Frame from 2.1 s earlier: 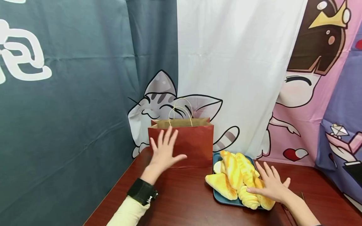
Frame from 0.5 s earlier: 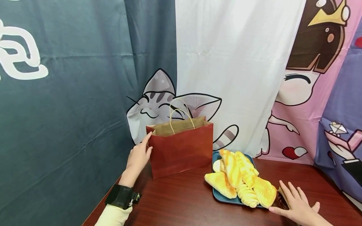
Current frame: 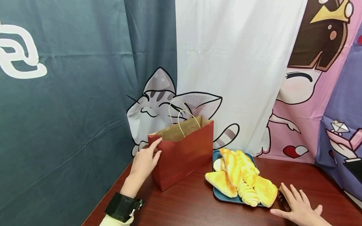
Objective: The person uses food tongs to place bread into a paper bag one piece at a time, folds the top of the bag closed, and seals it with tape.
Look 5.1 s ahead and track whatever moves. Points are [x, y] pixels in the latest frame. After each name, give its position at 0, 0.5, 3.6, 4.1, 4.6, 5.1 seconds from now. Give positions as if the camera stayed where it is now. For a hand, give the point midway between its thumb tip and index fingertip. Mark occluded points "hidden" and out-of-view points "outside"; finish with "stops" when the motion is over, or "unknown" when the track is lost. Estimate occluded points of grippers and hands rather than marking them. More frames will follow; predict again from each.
red paper bag: [182, 153] [185, 157] [192, 160] stops
metal food tongs: [285, 202] [285, 202] hidden hidden [294, 192] [274, 183]
left hand: [157, 145] [169, 152] [184, 152] [183, 152] [179, 148] [180, 150]

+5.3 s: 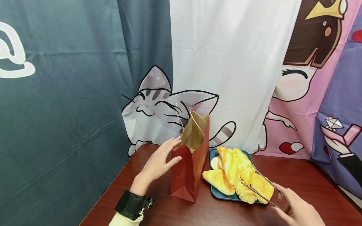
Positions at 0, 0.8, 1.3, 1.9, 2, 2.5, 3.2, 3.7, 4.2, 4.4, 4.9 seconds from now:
metal food tongs: [262, 186] [255, 191] [250, 184] [250, 184] [250, 184] [251, 181] [253, 179] [254, 176] [256, 173] [258, 171] [260, 161]
long striped bread loaf: [229, 164] [229, 164] [229, 164] [229, 164] [229, 164] [229, 161] [230, 159] [232, 157] [234, 155] [233, 151] [231, 142]
right hand: [268, 197] [258, 198] [251, 190] [254, 193] [254, 193] [257, 192] [259, 190] [259, 185] [260, 180] [261, 177] [262, 165]

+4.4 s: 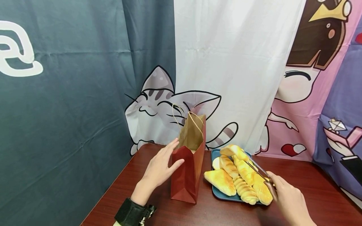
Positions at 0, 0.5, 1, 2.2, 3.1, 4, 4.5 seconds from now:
metal food tongs: [260, 171] [262, 161] [260, 150] [261, 131] [260, 118] [245, 98] [231, 89]
long striped bread loaf: [235, 152] [234, 143] [230, 137] [230, 121] [228, 107] [215, 90] [202, 81]
right hand: [262, 178] [263, 166] [263, 159] [264, 142] [262, 126] [245, 107] [231, 98]

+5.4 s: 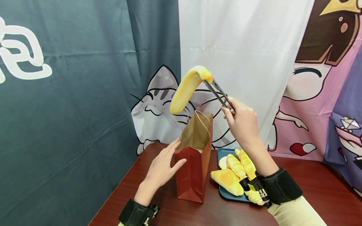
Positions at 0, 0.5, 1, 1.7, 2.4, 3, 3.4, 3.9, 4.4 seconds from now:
metal food tongs: [219, 95] [233, 102] [237, 105] [241, 108] [230, 122] [219, 125] [212, 137] [216, 138] [215, 136]
long striped bread loaf: [188, 85] [201, 93] [204, 97] [211, 102] [201, 114] [189, 117] [183, 123] [189, 124] [191, 123]
right hand: [219, 104] [232, 111] [239, 112] [245, 115] [236, 131] [222, 136] [218, 146] [222, 148] [221, 146]

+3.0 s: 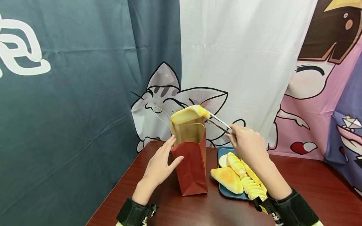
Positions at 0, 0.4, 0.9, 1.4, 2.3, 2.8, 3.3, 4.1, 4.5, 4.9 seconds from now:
metal food tongs: [219, 123] [212, 135] [216, 136] [215, 134] [208, 137] [220, 134] [245, 139] [261, 154] [264, 162] [265, 166]
long striped bread loaf: [189, 114] [183, 121] [189, 122] [191, 121] [192, 126] hidden hidden hidden hidden hidden
right hand: [222, 134] [218, 144] [222, 146] [222, 144] [217, 149] [225, 143] [248, 148] [266, 164] [269, 171] [268, 174]

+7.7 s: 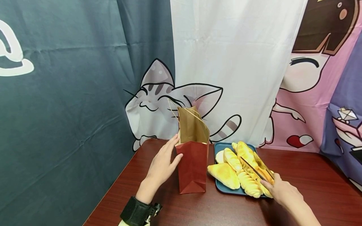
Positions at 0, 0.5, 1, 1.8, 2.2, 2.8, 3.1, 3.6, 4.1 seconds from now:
metal food tongs: [259, 169] [258, 170] [258, 170] [259, 168] [259, 167] [260, 165] [260, 164] [261, 160] [258, 153]
long golden bread loaf: [248, 159] [248, 159] [247, 159] [248, 159] [247, 159] [248, 156] [248, 155] [249, 152] [246, 143]
right hand: [263, 178] [262, 180] [261, 180] [263, 177] [264, 176] [265, 175] [265, 175] [266, 171] [263, 165]

